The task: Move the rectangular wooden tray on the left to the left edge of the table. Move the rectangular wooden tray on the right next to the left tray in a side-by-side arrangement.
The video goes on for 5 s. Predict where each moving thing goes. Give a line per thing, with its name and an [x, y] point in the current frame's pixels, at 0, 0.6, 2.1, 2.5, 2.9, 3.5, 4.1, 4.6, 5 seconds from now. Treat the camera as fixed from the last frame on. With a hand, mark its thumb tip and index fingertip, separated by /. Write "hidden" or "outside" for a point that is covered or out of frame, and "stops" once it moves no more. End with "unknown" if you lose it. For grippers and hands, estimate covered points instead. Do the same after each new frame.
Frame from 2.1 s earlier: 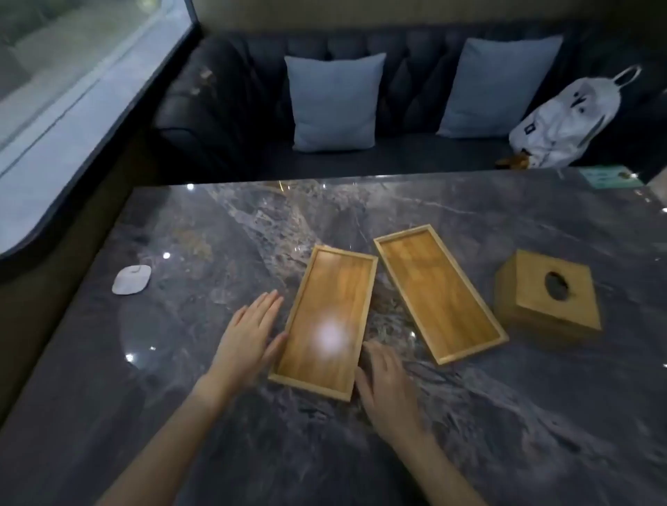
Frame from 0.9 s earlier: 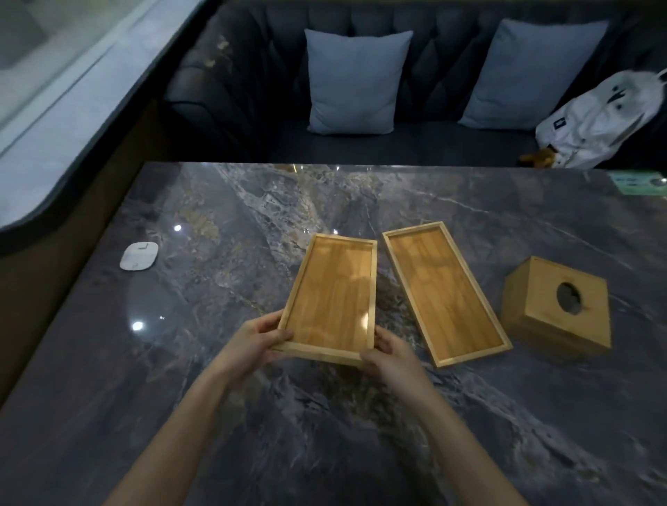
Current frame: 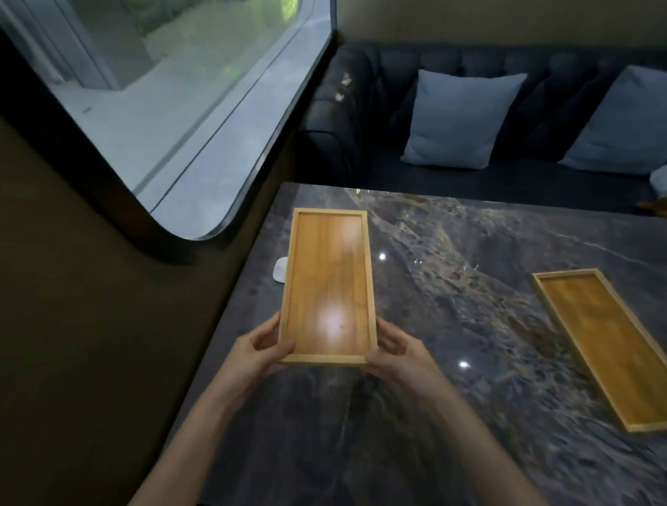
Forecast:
rectangular wooden tray: [329, 283] [274, 303] [262, 311] stops
rectangular wooden tray: [613, 346] [613, 346] [613, 346] [613, 346] [613, 346] [613, 346] [613, 346] [590, 343] [603, 336]
left hand: [296, 344]/[288, 310] [240, 347]/[238, 327] [207, 354]/[204, 325] [207, 350]/[207, 329] [272, 317]/[266, 328] [518, 366]/[503, 348] [610, 390]/[570, 353] [608, 393]/[571, 352] [616, 379]/[606, 351]
right hand: [363, 362]/[367, 322] [295, 361]/[308, 332] [269, 360]/[270, 355] [268, 358]/[274, 356] [341, 342]/[349, 345] [632, 383]/[629, 388] outside outside outside

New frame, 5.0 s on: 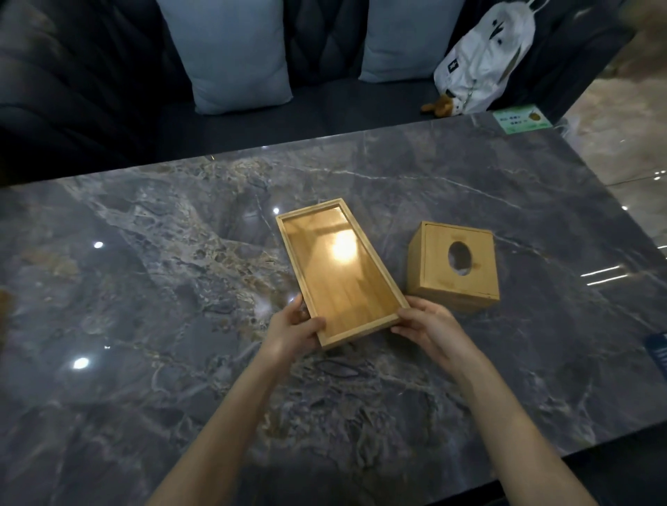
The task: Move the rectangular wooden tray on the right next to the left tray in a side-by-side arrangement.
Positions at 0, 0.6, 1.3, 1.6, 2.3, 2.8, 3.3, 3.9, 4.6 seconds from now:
rectangular wooden tray: [339, 270] [267, 251] [80, 335] [47, 362] [36, 367] [35, 367] stops
left hand: [324, 321]/[321, 293] [242, 330]/[233, 287] [16, 429]/[24, 379] outside outside outside outside outside outside
right hand: [395, 309]/[388, 299] [329, 316]/[321, 295] [126, 417]/[124, 391] [83, 441]/[89, 411] [68, 434]/[71, 413] [62, 431]/[65, 430] [68, 429]/[74, 431] [63, 430]/[65, 420] [51, 438]/[58, 420]

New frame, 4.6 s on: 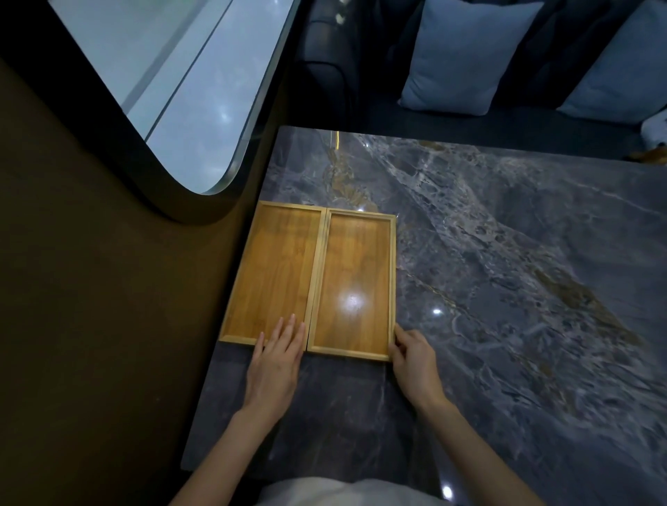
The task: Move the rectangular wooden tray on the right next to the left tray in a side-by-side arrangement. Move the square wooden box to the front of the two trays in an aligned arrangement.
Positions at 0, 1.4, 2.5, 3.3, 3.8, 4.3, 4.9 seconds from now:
square wooden tissue box: outside outside outside [558, 258] [375, 293] [284, 373] [255, 400]
left hand: [293, 371]/[299, 331] outside outside [595, 271]/[623, 294] [335, 307]/[357, 334] [203, 379]/[225, 373] [166, 421]/[186, 410]
right hand: [392, 340]/[385, 328] outside outside outside/[659, 233] [451, 296]/[437, 280] [329, 392]/[330, 367] [286, 417]/[284, 395]

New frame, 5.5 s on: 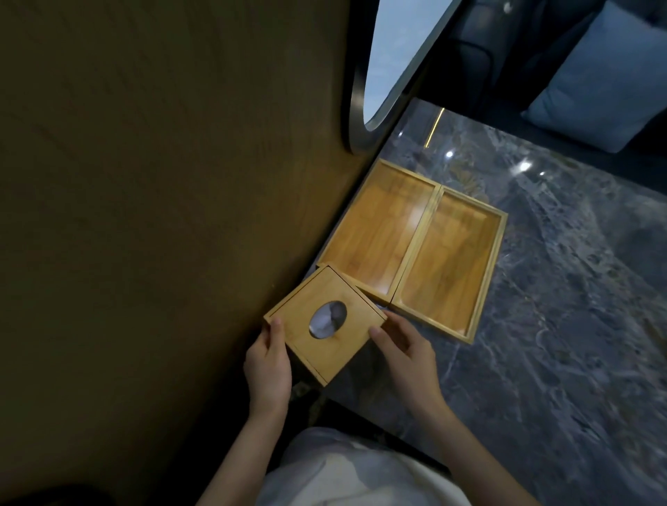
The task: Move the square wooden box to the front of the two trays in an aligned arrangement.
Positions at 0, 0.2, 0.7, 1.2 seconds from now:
square wooden tissue box: [326, 323] [323, 318] [320, 304] [320, 302]
right hand: [372, 329]/[375, 309] [369, 317]/[373, 299] [365, 295]/[371, 277] [365, 289]/[367, 275]

